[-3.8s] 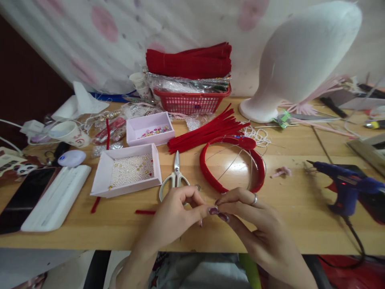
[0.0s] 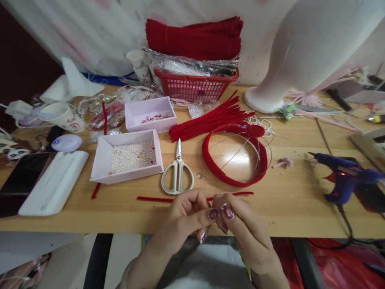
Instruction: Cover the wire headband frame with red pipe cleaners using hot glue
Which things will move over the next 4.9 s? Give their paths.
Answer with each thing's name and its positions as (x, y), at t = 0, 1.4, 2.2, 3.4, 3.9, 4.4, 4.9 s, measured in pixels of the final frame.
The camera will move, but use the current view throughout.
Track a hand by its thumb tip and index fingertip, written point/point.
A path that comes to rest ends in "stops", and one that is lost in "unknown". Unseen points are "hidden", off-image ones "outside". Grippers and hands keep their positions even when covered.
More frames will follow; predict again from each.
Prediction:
single red pipe cleaner: (171, 200) (171, 200) (171, 200) (261, 206) (257, 198) (240, 198) (238, 198)
blue hot glue gun: (345, 174) (345, 174) (345, 174) (345, 174) (366, 186) (278, 208) (267, 204)
left hand: (220, 210)/(203, 218) (229, 211)/(209, 223) (175, 188)/(180, 197) (216, 202)/(222, 202) (210, 198)/(219, 196) (210, 199)/(221, 190) (210, 199)/(221, 182)
right hand: (220, 210)/(226, 232) (227, 211)/(230, 232) (215, 200)/(219, 221) (361, 202)/(357, 212) (339, 188)/(331, 184) (255, 204)/(265, 209) (247, 198)/(259, 207)

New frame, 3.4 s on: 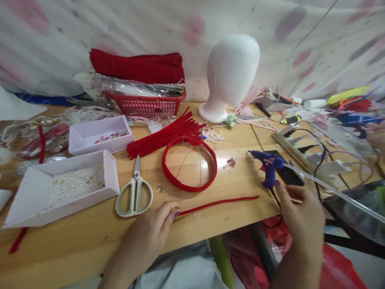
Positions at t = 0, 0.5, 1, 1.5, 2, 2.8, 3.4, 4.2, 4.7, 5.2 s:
single red pipe cleaner: (211, 204) (211, 198) (197, 201) (197, 201) (196, 201) (197, 201) (197, 201) (194, 203) (211, 198) (212, 211)
blue hot glue gun: (269, 165) (274, 169) (217, 202) (211, 200) (210, 201) (213, 202) (214, 204) (219, 211) (269, 157) (265, 162)
left hand: (173, 211)/(181, 209) (171, 209)/(181, 204) (170, 209)/(182, 197) (172, 210)/(182, 189) (170, 210)/(181, 193) (171, 209)/(180, 197) (172, 209)/(181, 194) (170, 211)/(182, 199) (175, 210)/(183, 206) (180, 215)/(181, 224)
right hand: (276, 182)/(279, 190) (262, 175)/(260, 173) (203, 204)/(213, 206) (198, 200)/(209, 205) (197, 201)/(209, 207) (200, 203)/(213, 210) (201, 204)/(213, 210) (204, 216)/(216, 218) (256, 153)/(258, 160) (273, 212)/(271, 210)

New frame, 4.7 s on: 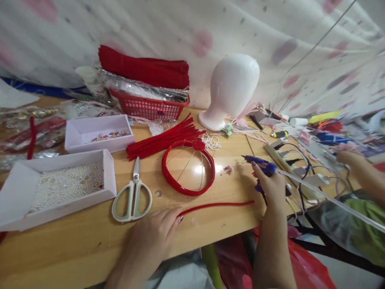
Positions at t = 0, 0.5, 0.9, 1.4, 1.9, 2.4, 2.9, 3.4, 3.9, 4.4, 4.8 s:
single red pipe cleaner: (209, 205) (212, 218) (203, 232) (249, 216) (236, 204) (234, 210) (216, 207) (215, 206) stops
left hand: (174, 216)/(182, 212) (180, 221)/(181, 230) (178, 219)/(177, 237) (195, 202)/(192, 194) (197, 195)/(198, 198) (150, 193)/(160, 184) (163, 192)/(177, 171) (162, 190)/(167, 190) (150, 189)/(157, 193) (146, 193)/(149, 191) (148, 198)/(147, 201)
right hand: (252, 163)/(253, 169) (269, 221)/(267, 219) (212, 230)/(208, 235) (232, 207)/(228, 206) (238, 211)/(237, 207) (220, 199)/(215, 201) (204, 197)/(197, 199) (204, 197)/(198, 197) (202, 197)/(196, 198) (205, 198)/(194, 196) (206, 200)/(193, 195)

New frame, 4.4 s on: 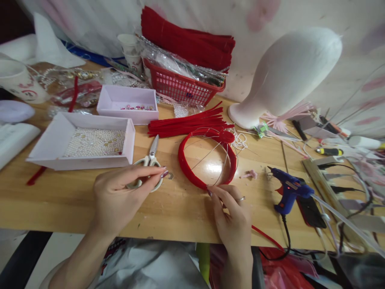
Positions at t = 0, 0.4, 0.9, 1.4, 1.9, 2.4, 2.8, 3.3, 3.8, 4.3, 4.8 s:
left hand: (159, 170)/(162, 169) (160, 175)/(159, 178) (156, 174)/(149, 141) (169, 184)/(180, 178) (185, 203)/(203, 185) (184, 201)/(201, 183) (185, 201)/(201, 182) (185, 201)/(200, 181) (184, 201)/(200, 181) (179, 190)/(192, 171) (178, 189)/(184, 169)

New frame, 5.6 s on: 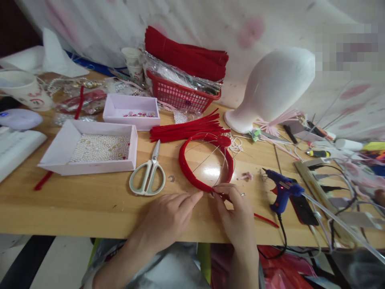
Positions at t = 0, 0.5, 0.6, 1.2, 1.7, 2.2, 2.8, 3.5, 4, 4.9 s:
single red pipe cleaner: (227, 200) (229, 196) (229, 197) (231, 206) (232, 211) (227, 211) (224, 207) (223, 207) (222, 204) (226, 199)
left hand: (189, 202)/(202, 193) (185, 195)/(194, 184) (184, 193)/(194, 178) (181, 193)/(194, 175) (180, 195)/(193, 179) (181, 198)/(194, 185) stops
right hand: (217, 192)/(213, 193) (223, 193)/(214, 190) (223, 194)/(216, 190) (225, 198)/(213, 191) (224, 203)/(212, 193) (215, 201)/(207, 187) (215, 195)/(202, 185) (213, 195)/(200, 185) (213, 193)/(202, 181) (217, 195)/(198, 183)

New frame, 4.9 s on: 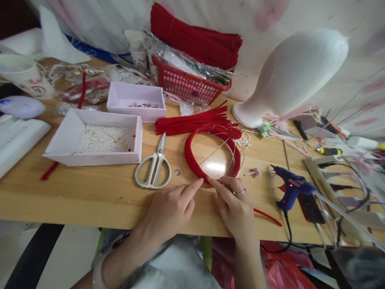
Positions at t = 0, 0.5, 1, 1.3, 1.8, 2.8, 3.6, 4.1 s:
single red pipe cleaner: (235, 195) (237, 196) (237, 189) (245, 189) (257, 200) (205, 225) (199, 224) (197, 220)
blue hot glue gun: (292, 184) (292, 184) (292, 184) (292, 184) (292, 184) (292, 183) (223, 214) (221, 212)
left hand: (187, 193)/(202, 179) (187, 193)/(202, 180) (193, 175)/(201, 163) (206, 152)/(213, 144) (194, 147)/(205, 147) (190, 205)/(202, 199) (187, 202)/(197, 202) (187, 203)/(197, 203)
right hand: (224, 191)/(206, 178) (223, 190)/(207, 178) (231, 187)/(226, 179) (238, 188)/(224, 181) (222, 194)/(212, 187) (275, 183)/(280, 191) (208, 217)/(213, 211) (207, 214)/(215, 214)

